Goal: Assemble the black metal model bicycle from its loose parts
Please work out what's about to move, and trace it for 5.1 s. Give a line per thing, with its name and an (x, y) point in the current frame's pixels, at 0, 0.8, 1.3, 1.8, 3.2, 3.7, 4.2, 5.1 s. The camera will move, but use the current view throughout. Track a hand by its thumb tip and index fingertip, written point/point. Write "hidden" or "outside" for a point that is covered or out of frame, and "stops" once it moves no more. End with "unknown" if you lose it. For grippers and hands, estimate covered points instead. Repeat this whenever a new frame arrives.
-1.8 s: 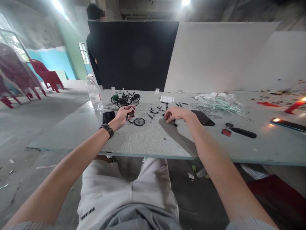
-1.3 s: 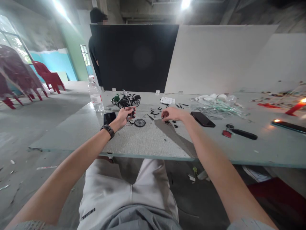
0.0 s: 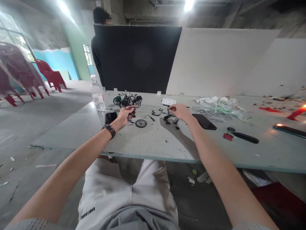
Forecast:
black model bicycle frame: (132, 114) (118, 99) (132, 114) stops
left hand: (134, 108)/(135, 107) (119, 90)/(120, 88) (134, 108)/(135, 106) stops
right hand: (169, 111)/(168, 111) (176, 109)/(176, 109) (172, 115)/(174, 112) (168, 116)/(169, 112) (172, 118)/(169, 117) (175, 111)/(174, 111) (167, 122)/(166, 118) (164, 122)/(166, 123)

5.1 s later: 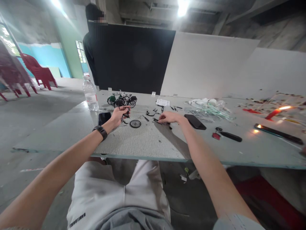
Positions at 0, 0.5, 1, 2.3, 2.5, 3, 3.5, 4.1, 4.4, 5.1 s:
black model bicycle frame: (126, 114) (126, 115) (126, 115) (129, 111) (130, 111) (129, 111) (121, 98) (117, 99) (118, 100) (108, 93)
left hand: (129, 109)/(130, 108) (128, 109)/(130, 108) (129, 109)/(130, 108) (134, 106)/(135, 106) (134, 106)/(135, 106) (133, 106)/(135, 106) (124, 93)/(126, 92) (120, 92)/(122, 91) (121, 93)/(122, 93) (111, 87)/(113, 86)
right hand: (157, 122)/(160, 123) (169, 108)/(169, 108) (164, 114)/(164, 114) (164, 108)/(163, 106) (163, 109)/(163, 109) (165, 106)/(164, 107) (165, 107)/(163, 107) (158, 113)/(157, 113) (154, 117)/(153, 118) (144, 119)/(141, 113)

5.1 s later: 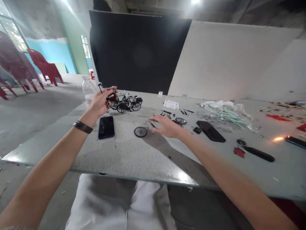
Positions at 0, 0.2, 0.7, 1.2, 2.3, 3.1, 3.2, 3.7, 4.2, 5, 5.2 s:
black model bicycle frame: (110, 98) (115, 102) (123, 112) (126, 116) (126, 118) (125, 117) (124, 115) (99, 106) (94, 112) (96, 118) (100, 117)
black spoked model wheel: (141, 132) (139, 132) (137, 137) stops
left hand: (114, 90)/(116, 89) (119, 94)/(121, 93) (128, 104)/(130, 103) (131, 108)/(133, 108) (131, 110)/(133, 109) (129, 109)/(132, 108) (128, 108)/(131, 107) (104, 98)/(107, 96) (98, 104)/(101, 103) (100, 110)/(104, 108) (106, 110)/(109, 108)
right hand: (151, 128)/(148, 120) (139, 138)/(136, 130) (139, 138)/(135, 136) (132, 144)/(133, 136) (170, 129)/(170, 128) (162, 125)/(158, 123) (162, 125)/(158, 123) (149, 127)/(146, 123) (137, 100)/(135, 96) (123, 110)/(121, 109) (139, 100)/(138, 96)

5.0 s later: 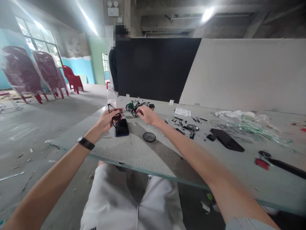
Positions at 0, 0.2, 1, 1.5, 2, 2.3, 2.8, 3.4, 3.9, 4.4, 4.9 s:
black model bicycle frame: (116, 118) (119, 117) (129, 119) (139, 122) (140, 121) (142, 123) (141, 125) (140, 126) (140, 126) (141, 126) (141, 124)
black spoked model wheel: (193, 128) (193, 128) (193, 128) (193, 128) (193, 128) (193, 128) (193, 128) (193, 130) (201, 125) (192, 128) (191, 127)
left hand: (120, 111)/(123, 110) (124, 111)/(126, 110) (133, 113)/(136, 112) (144, 116)/(147, 116) (146, 116)/(146, 117) (147, 118)/(147, 121) (146, 121)/(144, 125) (145, 122)/(143, 127) (145, 123)/(142, 127) (146, 122)/(143, 126) (147, 120)/(145, 124)
right hand: (137, 113)/(135, 113) (151, 106)/(150, 102) (177, 116)/(176, 117) (182, 120)/(179, 120) (179, 124)/(176, 125) (177, 129)/(173, 130) (197, 125)/(195, 126) (195, 130)/(194, 130) (200, 127)/(201, 124) (196, 129)/(194, 130) (197, 123)/(197, 126)

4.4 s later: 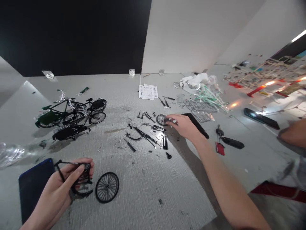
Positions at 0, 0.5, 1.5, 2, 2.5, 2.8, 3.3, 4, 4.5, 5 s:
black model bicycle frame: (79, 178) (78, 176) (81, 173) (83, 174) (84, 171) (85, 170) (86, 170) stops
black spoked model wheel: (107, 187) (107, 187) (107, 187) (102, 188) (101, 187) (102, 185) (102, 183) (102, 186) (102, 188) (103, 185)
left hand: (87, 165)/(89, 162) (87, 164)/(91, 158) (84, 162)/(91, 156) (84, 164)/(88, 158) (84, 161)/(88, 158) (84, 159)/(89, 159) (85, 158)/(88, 158) (84, 159)/(87, 160) stops
right hand: (166, 122)/(164, 120) (169, 117)/(168, 119) (104, 188)/(102, 183) (102, 188)/(100, 187) (96, 191)/(100, 183) (98, 187)/(100, 186) (100, 185)/(99, 183) (103, 188)/(98, 188) (102, 189)/(97, 189) (104, 185)/(99, 187)

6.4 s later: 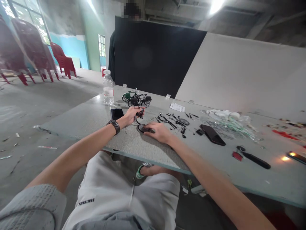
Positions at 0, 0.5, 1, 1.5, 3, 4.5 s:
black spoked model wheel: (144, 128) (144, 127) (149, 125) hidden (146, 116) (150, 116)
left hand: (142, 109)/(145, 108) (141, 107)/(144, 107) (142, 107)/(146, 106) (144, 107)/(147, 107) (148, 111)/(149, 111) (147, 108)/(148, 108)
right hand: (143, 132)/(142, 128) (142, 127)/(142, 124) (147, 125)/(147, 119) unknown

